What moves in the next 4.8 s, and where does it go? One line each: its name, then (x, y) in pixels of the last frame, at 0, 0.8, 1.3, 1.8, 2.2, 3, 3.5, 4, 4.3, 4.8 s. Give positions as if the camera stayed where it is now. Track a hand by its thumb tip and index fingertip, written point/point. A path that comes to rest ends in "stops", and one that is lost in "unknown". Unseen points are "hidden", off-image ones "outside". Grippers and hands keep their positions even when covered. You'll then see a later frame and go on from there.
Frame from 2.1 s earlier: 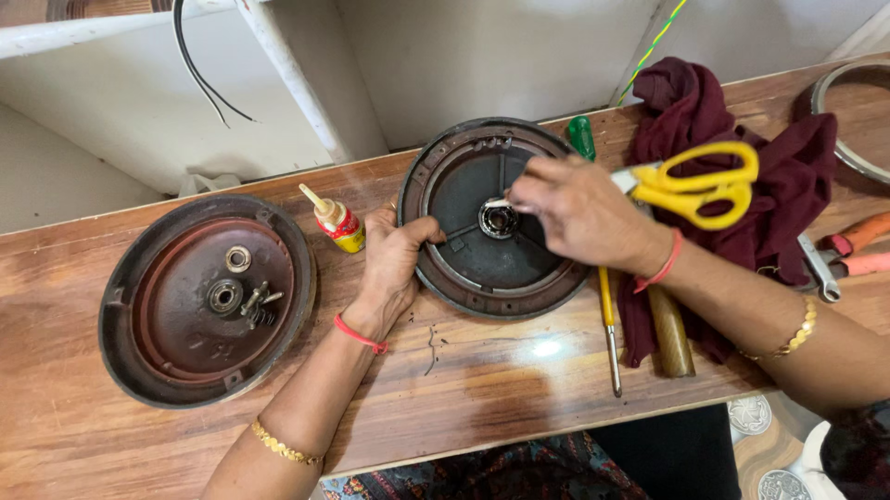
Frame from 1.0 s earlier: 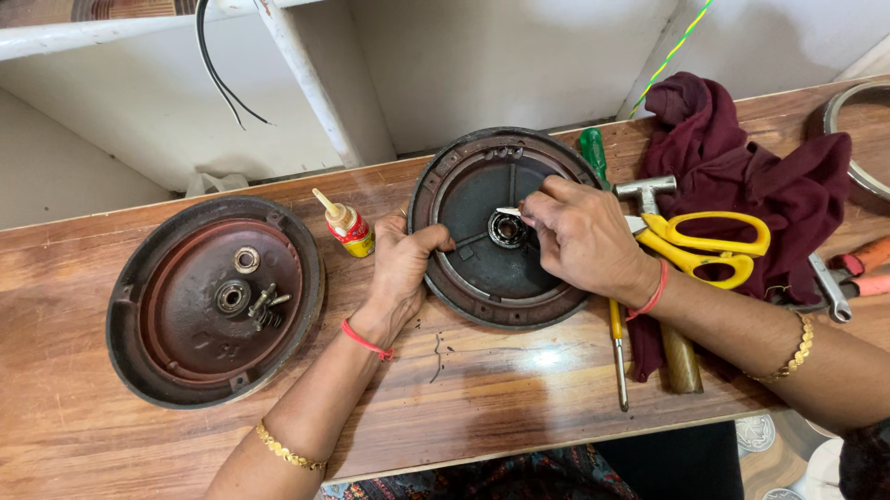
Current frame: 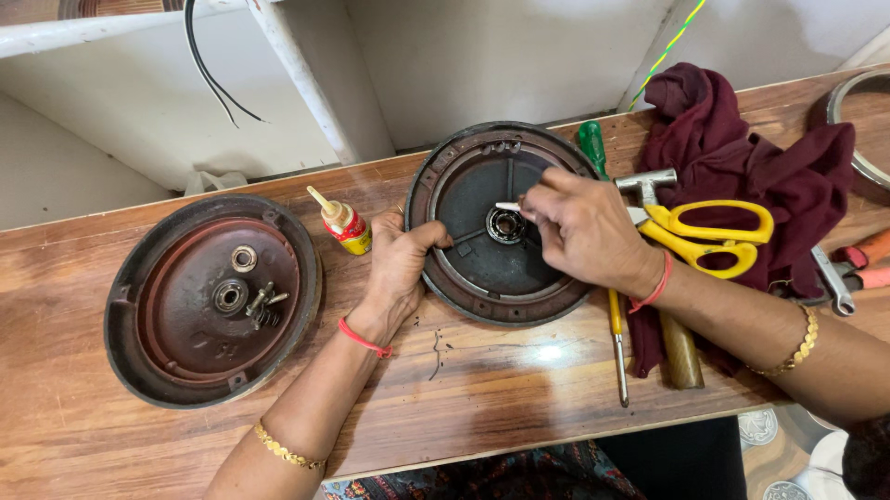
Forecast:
yellow-handled scissors: (658, 224) (661, 222) (652, 225) (845, 215) outside (705, 218) (672, 232) (651, 224) (646, 222) (657, 224)
maroon cloth rag: (734, 178) (734, 178) (734, 178) (734, 178) (716, 205) (721, 170) stops
left hand: (447, 237)/(448, 215) (447, 236)/(438, 216) (446, 236)/(443, 217) (446, 236)/(447, 218) (444, 233)/(448, 209) (446, 233)/(396, 220) (489, 271)/(433, 306) (447, 229)/(407, 181) (444, 232)/(411, 183) (439, 231)/(409, 180)
right hand: (541, 217)/(531, 209) (546, 217)/(535, 209) (539, 223)/(529, 212) (656, 157)/(659, 146) (755, 231)/(751, 211) (558, 202)/(559, 192) (542, 220)/(537, 210) (529, 234)/(525, 226) (528, 236)/(521, 230) (536, 223)/(528, 215)

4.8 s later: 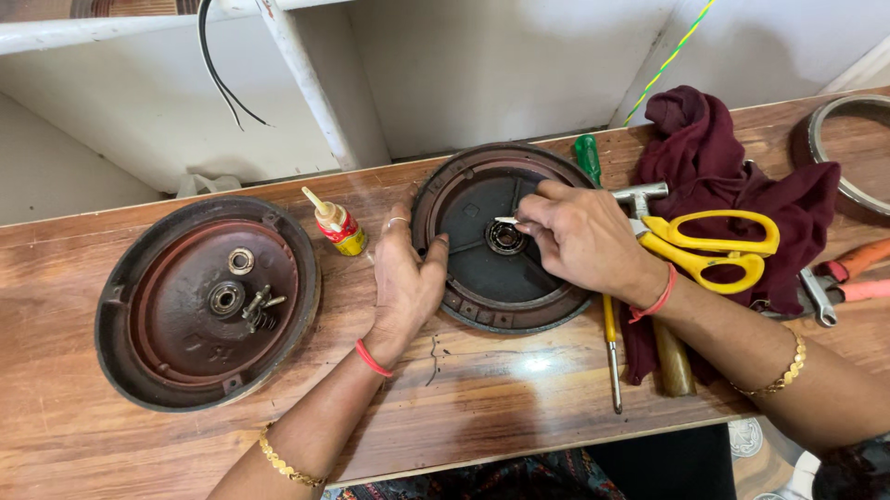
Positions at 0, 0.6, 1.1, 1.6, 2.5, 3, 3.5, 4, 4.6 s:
yellow-handled scissors: (656, 235) (647, 230) (647, 230) (646, 227) (646, 222) (642, 219) (749, 209) outside (672, 256)
maroon cloth rag: (726, 189) (726, 189) (726, 189) (726, 189) (726, 189) (726, 189) (726, 189) (713, 221) (731, 192)
left hand: (439, 238)/(410, 186) (440, 238)/(410, 184) (440, 237)/(412, 183) (438, 237)/(410, 182) (438, 236)/(410, 182) (438, 233)/(412, 183) (441, 235)/(408, 199) (463, 235)/(412, 266) (438, 233)/(427, 162)
right hand: (537, 232)/(529, 224) (529, 244)/(524, 237) (530, 242)/(523, 236) (529, 244)/(520, 239) (534, 245)/(525, 241) (530, 250)/(523, 245) (599, 194)/(595, 177) (740, 193)/(732, 179) (542, 241)/(544, 235)

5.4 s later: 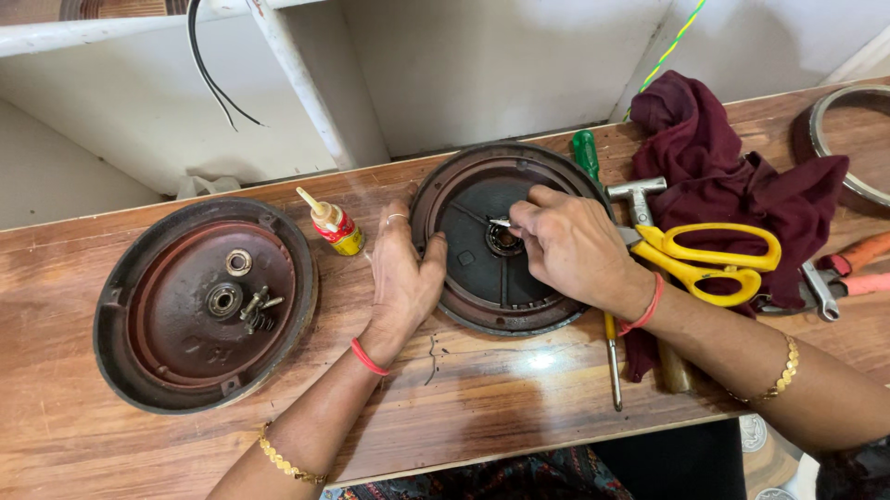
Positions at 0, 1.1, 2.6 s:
yellow-handled scissors: (648, 243) (647, 238) (656, 226)

